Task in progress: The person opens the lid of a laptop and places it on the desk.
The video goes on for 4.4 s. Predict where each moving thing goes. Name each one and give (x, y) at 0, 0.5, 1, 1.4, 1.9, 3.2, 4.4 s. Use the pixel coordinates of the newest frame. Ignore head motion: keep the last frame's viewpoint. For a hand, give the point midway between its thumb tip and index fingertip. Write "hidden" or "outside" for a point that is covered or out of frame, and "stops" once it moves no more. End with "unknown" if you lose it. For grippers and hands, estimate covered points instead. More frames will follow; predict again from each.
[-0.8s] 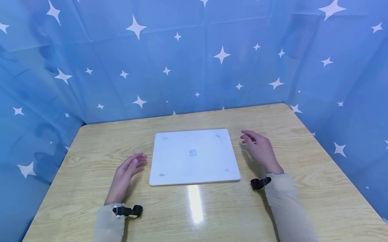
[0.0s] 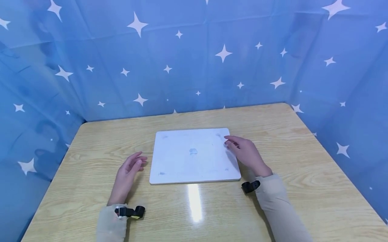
left hand: (145, 157) (148, 159) (154, 162) (156, 162) (156, 161) (162, 167) unknown
right hand: (231, 140) (222, 145) (213, 153) (207, 159) (200, 167) (196, 174) (197, 172)

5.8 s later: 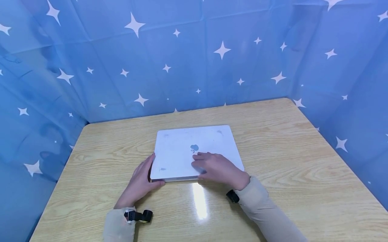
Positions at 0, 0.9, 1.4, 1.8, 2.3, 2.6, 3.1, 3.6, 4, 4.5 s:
right hand: (201, 173) (201, 168) (200, 165) (200, 164) (201, 165) (201, 165) (201, 165) (200, 162) stops

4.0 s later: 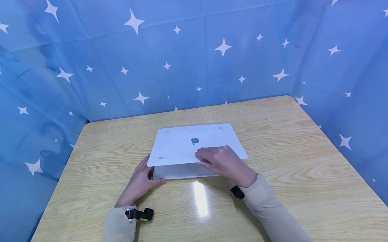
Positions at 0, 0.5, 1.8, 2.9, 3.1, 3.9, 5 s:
silver laptop: (196, 147) (195, 145) (194, 143) (194, 140) (194, 139) (194, 137) (194, 134)
right hand: (203, 162) (203, 159) (202, 146) (199, 133) (199, 131) (199, 125) (197, 117)

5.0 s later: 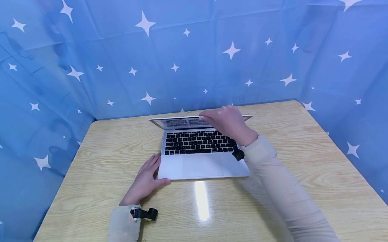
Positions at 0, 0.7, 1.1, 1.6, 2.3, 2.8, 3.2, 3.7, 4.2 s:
right hand: (205, 118) (204, 115) (204, 114) (204, 112) (204, 109) (204, 107) (204, 105) (203, 102) (203, 100)

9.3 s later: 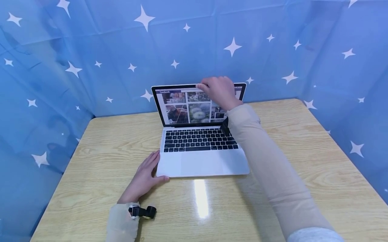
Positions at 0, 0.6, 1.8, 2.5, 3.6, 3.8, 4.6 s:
right hand: (203, 88) (203, 87) (203, 84) (203, 83) (202, 80) stops

